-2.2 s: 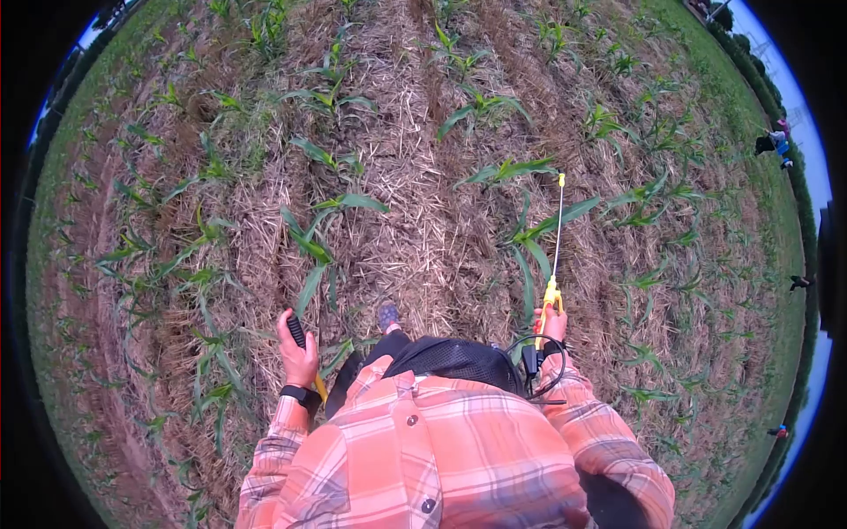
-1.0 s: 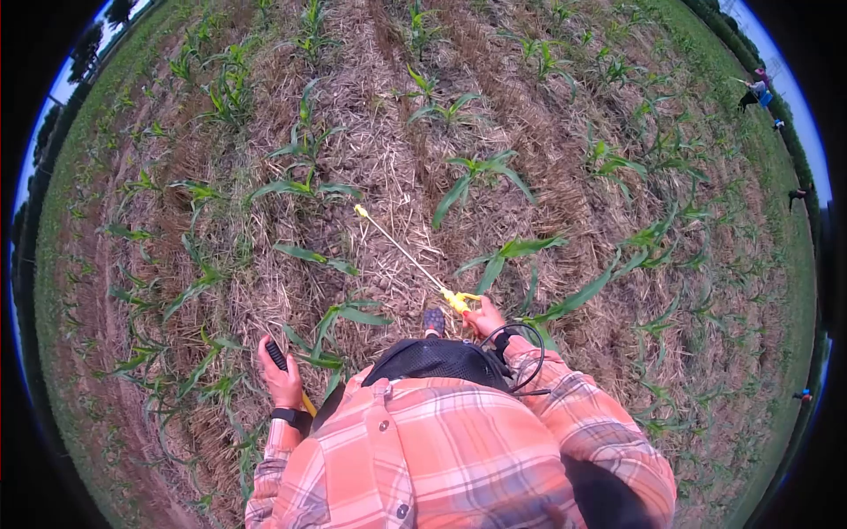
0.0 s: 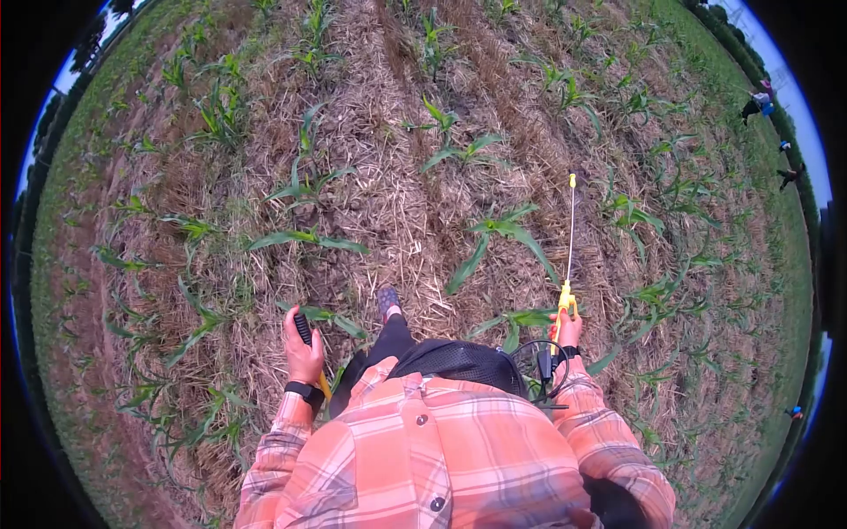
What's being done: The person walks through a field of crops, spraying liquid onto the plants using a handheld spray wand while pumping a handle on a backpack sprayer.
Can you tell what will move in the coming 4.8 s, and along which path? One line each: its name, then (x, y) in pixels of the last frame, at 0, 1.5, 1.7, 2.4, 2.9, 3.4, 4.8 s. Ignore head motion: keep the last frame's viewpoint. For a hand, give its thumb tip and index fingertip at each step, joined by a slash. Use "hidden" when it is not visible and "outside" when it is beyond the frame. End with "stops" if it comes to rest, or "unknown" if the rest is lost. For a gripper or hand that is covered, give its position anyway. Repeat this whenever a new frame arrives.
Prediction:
yellow spray wand: (569, 264) (412, 120) (454, 109) (493, 71) (392, 48) (340, 50) (404, 1)
sprayer pump lever with black grip: (303, 329) (272, 137) (286, 111) (298, 71) (276, 57) (250, 35) (298, 9)
left hand: (313, 334)/(297, 310) (280, 141)/(268, 123) (293, 115)/(283, 99) (303, 75)/(296, 61) (281, 58)/(274, 50) (260, 35)/(248, 30) (302, 10)/(296, 5)
right hand: (565, 309)/(566, 311) (447, 147)/(458, 146) (475, 138)/(482, 138) (492, 94)/(500, 99) (408, 61)/(421, 63) (375, 52)/(381, 51) (409, 10)/(409, 13)

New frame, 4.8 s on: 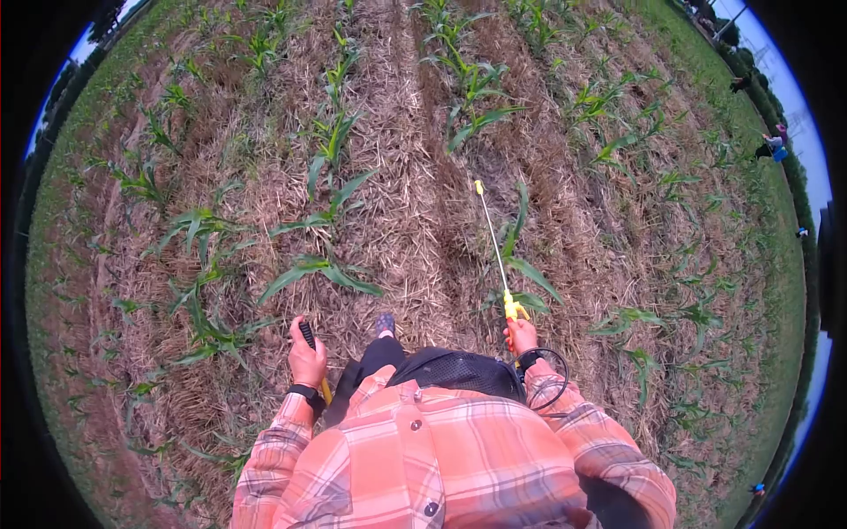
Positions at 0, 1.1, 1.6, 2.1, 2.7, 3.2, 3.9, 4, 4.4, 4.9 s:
yellow spray wand: (502, 270) (412, 175) (518, 153) (503, 127) (385, 74) (390, 60) (481, 42) (488, 39) (466, 30) (393, 18)
sprayer pump lever with black grip: (308, 337) (281, 210) (325, 137) (326, 92) (299, 77) (302, 43) (341, 11) (341, 11) (336, 1) outside
left hand: (317, 339)/(300, 317) (288, 213)/(274, 191) (332, 142)/(322, 121) (333, 94)/(326, 79) (306, 78)/(299, 69) (310, 44)/(302, 39) (345, 14)/(340, 7) (345, 13)/(340, 6) (340, 3)/outside outside
right hand: (508, 318)/(507, 326) (439, 220)/(441, 229) (517, 189)/(515, 198) (502, 157)/(502, 166) (411, 93)/(416, 99) (414, 75)/(418, 82) (480, 57)/(478, 62) (484, 54)/(482, 59) (463, 43)/(462, 47) (407, 27)/(411, 32)

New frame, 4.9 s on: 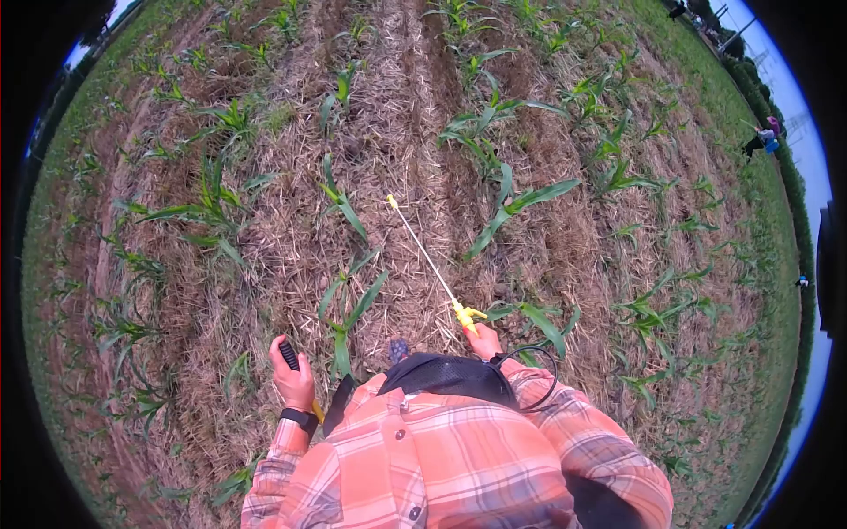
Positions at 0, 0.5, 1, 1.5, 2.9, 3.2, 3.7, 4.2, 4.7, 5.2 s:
yellow spray wand: (437, 272) (400, 227) (499, 158) (556, 141) (420, 53) (467, 48) (516, 42) (475, 18) (412, 6) outside
sprayer pump lever with black grip: (290, 356) (283, 289) (350, 182) (368, 131) (350, 30) (371, 16) (382, 1) outside outside outside
left hand: (298, 353)/(281, 336) (295, 288)/(277, 270) (359, 187)/(348, 166) (376, 134)/(368, 117) (354, 33)/(348, 23) (374, 19)/(369, 9) (384, 4)/outside outside outside outside
right hand: (465, 328)/(470, 331) (446, 270)/(448, 271) (514, 204)/(515, 210) (550, 170)/(547, 178) (449, 74)/(451, 80) (477, 69)/(478, 73) (511, 56)/(509, 61) (473, 31)/(472, 35) (430, 16)/(433, 21) (427, 5)/(429, 9)

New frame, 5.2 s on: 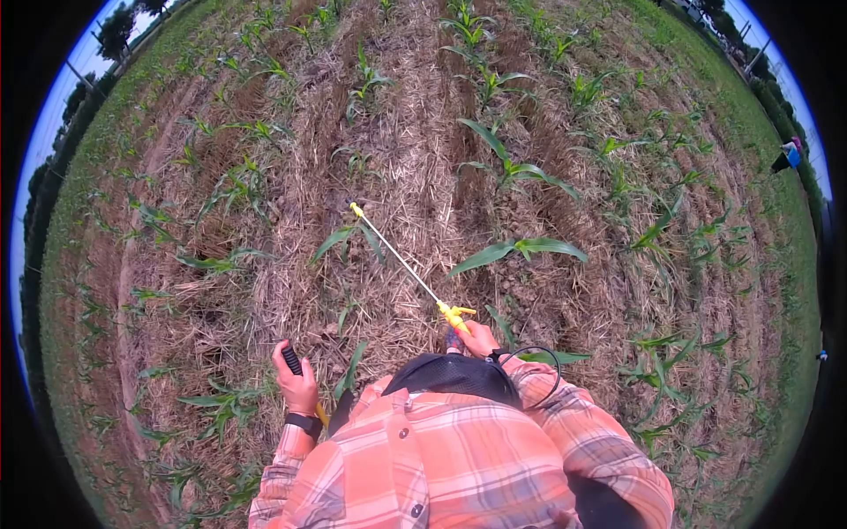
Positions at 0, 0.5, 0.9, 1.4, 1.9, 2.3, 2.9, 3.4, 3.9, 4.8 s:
yellow spray wand: (416, 278) (521, 213) (574, 208) (513, 164) (413, 127) (401, 115) (497, 78) (535, 78) (495, 34) (418, 26)
sprayer pump lever with black grip: (292, 361) (336, 280) (343, 240) (313, 177) (293, 148) (306, 112) (359, 61) (366, 51) (355, 27) (370, 6)
left hand: (302, 360)/(285, 343) (344, 281)/(332, 260) (353, 244)/(341, 221) (321, 180)/(311, 162) (300, 150)/(291, 136) (314, 114)/(306, 103) (365, 64)/(360, 55) (370, 54)/(365, 45) (359, 28)/(354, 22) (373, 8)/(369, 3)
right hand: (458, 329)/(461, 329) (527, 267)/(525, 274) (563, 242)/(560, 252) (507, 198)/(505, 206) (437, 163)/(442, 168) (435, 141)/(438, 145) (500, 103)/(500, 109) (527, 97)/(523, 103) (494, 50)/(493, 55) (441, 36)/(442, 40)

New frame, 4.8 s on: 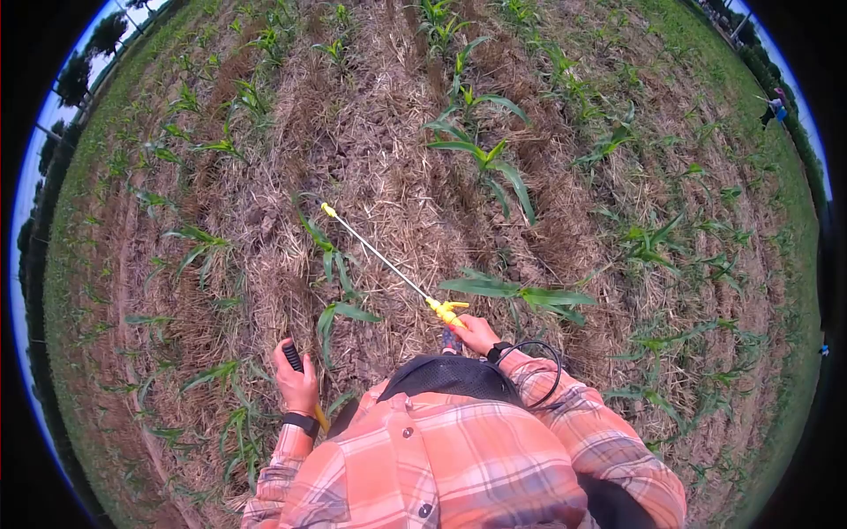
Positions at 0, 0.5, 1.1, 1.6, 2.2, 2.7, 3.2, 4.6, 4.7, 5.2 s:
yellow spray wand: (401, 275) (529, 217) (544, 183) (410, 140) (388, 111) (478, 79) (509, 69) (399, 22) (414, 17) (471, 6)
sprayer pump lever with black grip: (294, 358) (318, 294) (274, 222) (257, 196) (281, 125) (311, 86) (312, 55) (315, 14) (321, 8) outside
left hand: (303, 354)/(287, 340) (327, 295)/(313, 276) (285, 222)/(274, 206) (266, 196)/(256, 184) (290, 126)/(280, 115) (319, 88)/(311, 79) (318, 58)/(312, 48) (320, 15)/(315, 10) (327, 9)/(321, 5) outside
right hand: (453, 327)/(455, 325) (534, 272)/(532, 281) (529, 222)/(523, 231) (427, 187)/(428, 193) (422, 144)/(426, 147) (484, 109)/(483, 116) (499, 92)/(497, 98) (414, 34)/(417, 37) (425, 31)/(426, 34) (466, 16)/(464, 21)

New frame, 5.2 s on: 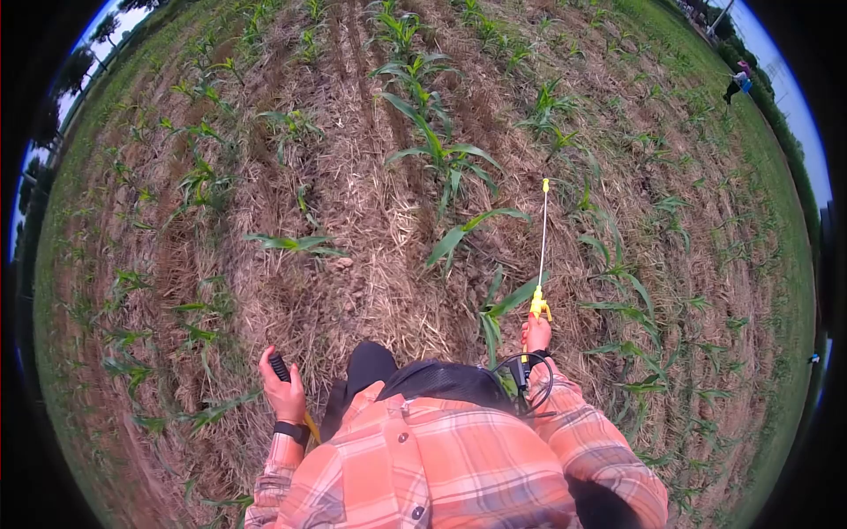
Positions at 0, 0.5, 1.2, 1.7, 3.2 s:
yellow spray wand: (541, 268) (480, 227) (339, 187) (427, 145) (332, 84)
sprayer pump lever with black grip: (281, 368) (251, 281) (233, 235) (251, 157) (236, 82)
left hand: (290, 367)/(270, 349) (262, 282)/(247, 264) (241, 236)/(231, 222) (259, 158)/(250, 143) (244, 82)/(237, 76)
right hand: (532, 312)/(528, 323) (478, 272)/(478, 281) (383, 221)/(389, 223) (438, 177)/(441, 183) (357, 93)/(362, 96)

